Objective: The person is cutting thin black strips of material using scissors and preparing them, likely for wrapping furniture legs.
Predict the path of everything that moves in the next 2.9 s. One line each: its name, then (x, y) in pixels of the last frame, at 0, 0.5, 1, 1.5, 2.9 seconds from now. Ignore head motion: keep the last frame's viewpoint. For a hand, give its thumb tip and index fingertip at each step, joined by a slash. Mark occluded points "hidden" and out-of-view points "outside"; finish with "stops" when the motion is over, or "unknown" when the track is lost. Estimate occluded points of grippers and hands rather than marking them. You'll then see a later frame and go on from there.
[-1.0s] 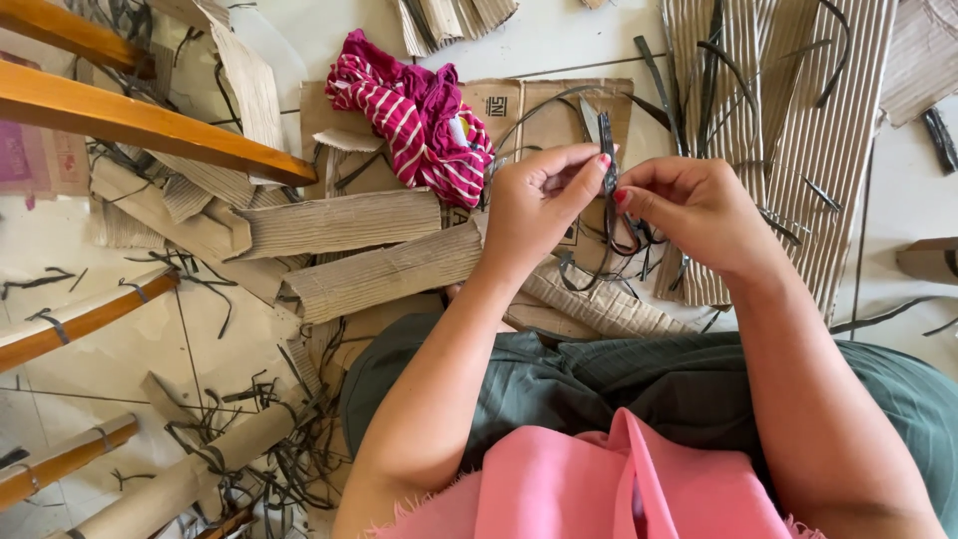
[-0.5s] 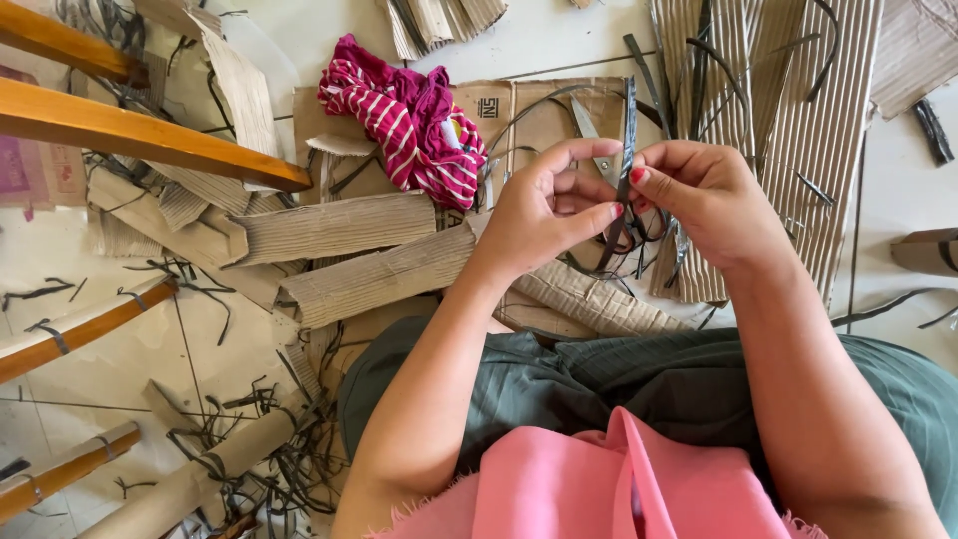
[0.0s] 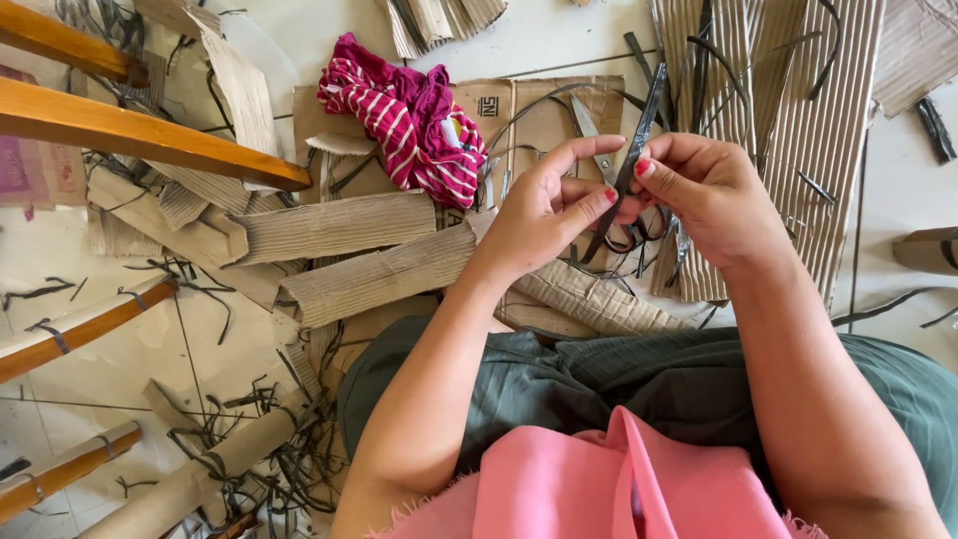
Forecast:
thin black strip: (627, 169) (620, 166) (622, 164) (612, 173) (607, 182)
left hand: (613, 193)/(619, 139) (610, 188)/(614, 131) (608, 190)/(624, 144) (606, 193)/(617, 165) (605, 185)/(587, 216)
right hand: (632, 164)/(627, 170) (626, 179)/(618, 177) (626, 175)/(612, 180) (620, 180)/(624, 181) (607, 190)/(616, 195)

